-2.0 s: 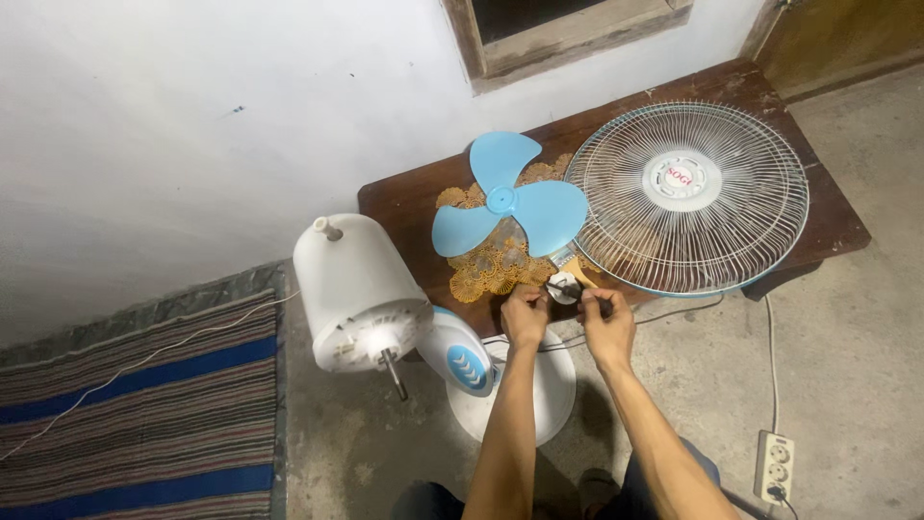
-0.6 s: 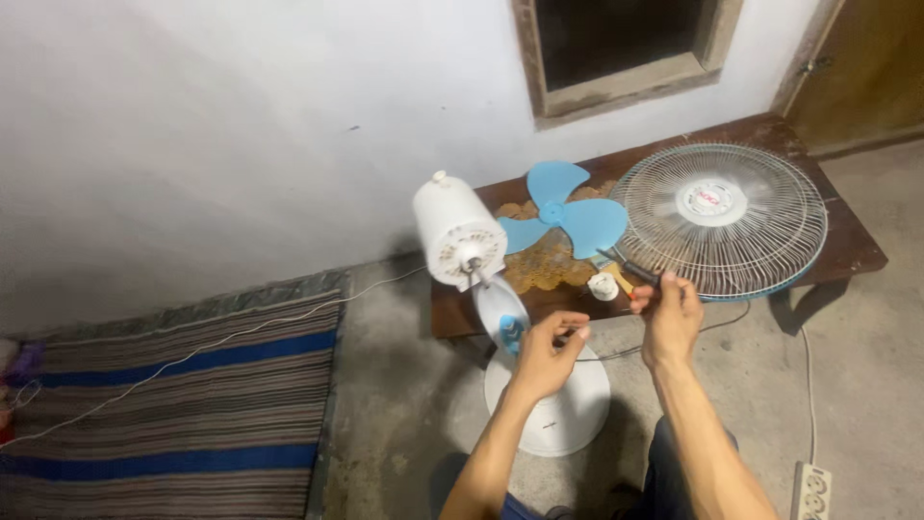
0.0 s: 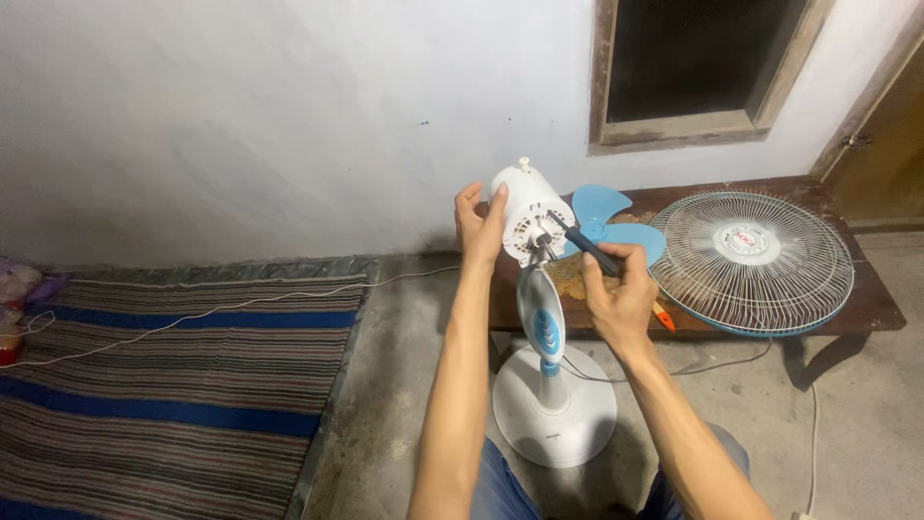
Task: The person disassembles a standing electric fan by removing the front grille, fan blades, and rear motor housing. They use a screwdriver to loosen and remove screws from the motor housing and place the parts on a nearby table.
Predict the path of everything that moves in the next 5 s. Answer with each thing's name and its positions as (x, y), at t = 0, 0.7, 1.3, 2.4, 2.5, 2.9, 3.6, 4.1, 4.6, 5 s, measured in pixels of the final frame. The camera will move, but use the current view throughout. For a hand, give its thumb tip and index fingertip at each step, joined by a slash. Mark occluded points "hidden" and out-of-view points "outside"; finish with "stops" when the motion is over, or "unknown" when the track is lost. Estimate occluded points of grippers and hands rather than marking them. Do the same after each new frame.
black-handled screwdriver: (585, 243) (566, 249) (551, 244) stops
left hand: (504, 191)/(476, 184) (518, 202)/(481, 210) (520, 203)/(491, 214) (521, 206)/(499, 224) (521, 207)/(500, 224) (521, 203)/(517, 217) stops
right hand: (589, 255)/(602, 248) (567, 265)/(584, 256) (565, 252)/(573, 251) (566, 246)/(570, 249) (558, 253)/(565, 251) (545, 261)/(558, 249) (554, 253)/(566, 245) (558, 262)/(568, 250) (554, 263)/(562, 252) (554, 268)/(563, 256)

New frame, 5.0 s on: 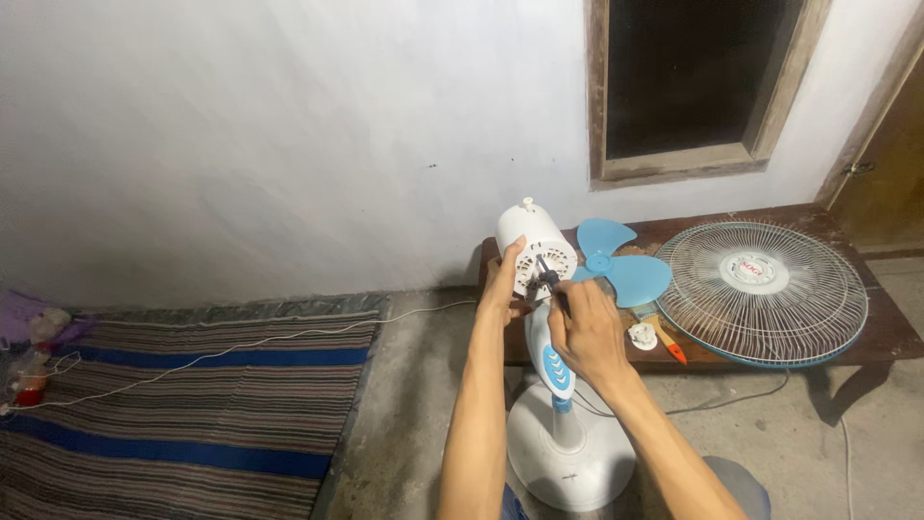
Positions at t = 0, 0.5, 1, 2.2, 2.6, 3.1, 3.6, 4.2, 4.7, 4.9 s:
left hand: (522, 240)/(525, 255) (523, 240)/(529, 256) (522, 239)/(534, 259) (522, 238)/(529, 256) (521, 240)/(524, 254) (521, 240)/(530, 257) (520, 240)/(526, 258) (518, 241)/(527, 258) (501, 242)/(504, 254) (500, 253)/(478, 244)

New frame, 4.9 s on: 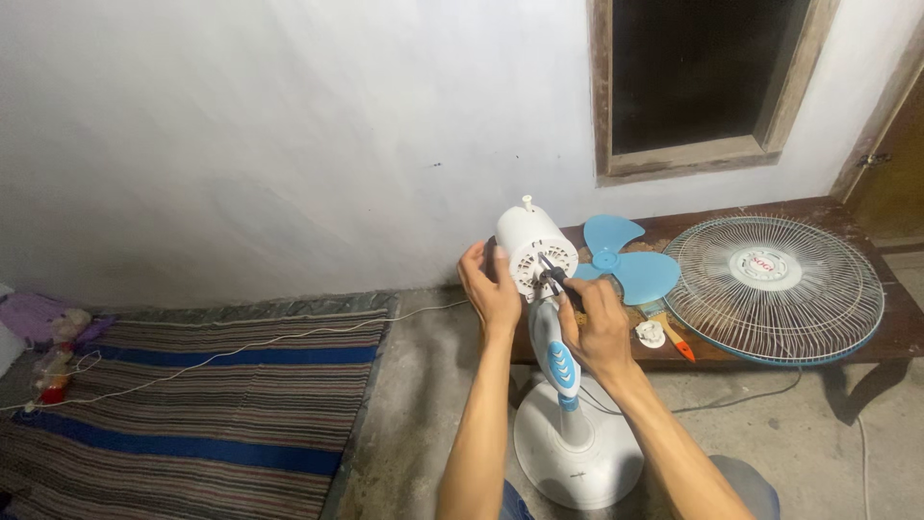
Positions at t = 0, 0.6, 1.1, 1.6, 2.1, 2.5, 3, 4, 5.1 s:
black-handled screwdriver: (557, 274) (555, 276) (553, 275) (553, 274) (551, 274) (552, 276) (553, 275) (556, 279) (576, 283)
left hand: (504, 251)/(482, 243) (535, 273)/(535, 254) (531, 261)/(529, 249) (533, 259)/(532, 247) (532, 261)/(529, 245) (533, 269)/(530, 245) (535, 268)/(530, 246) (528, 269)/(532, 250) (533, 264)/(533, 256)
right hand: (564, 298)/(570, 282) (562, 297)/(568, 282) (561, 300)/(564, 283) (562, 303)/(564, 285) (557, 297)/(563, 282) (555, 297)/(565, 283) (556, 298)/(563, 283) (564, 299)/(570, 286) (589, 295)/(593, 287)

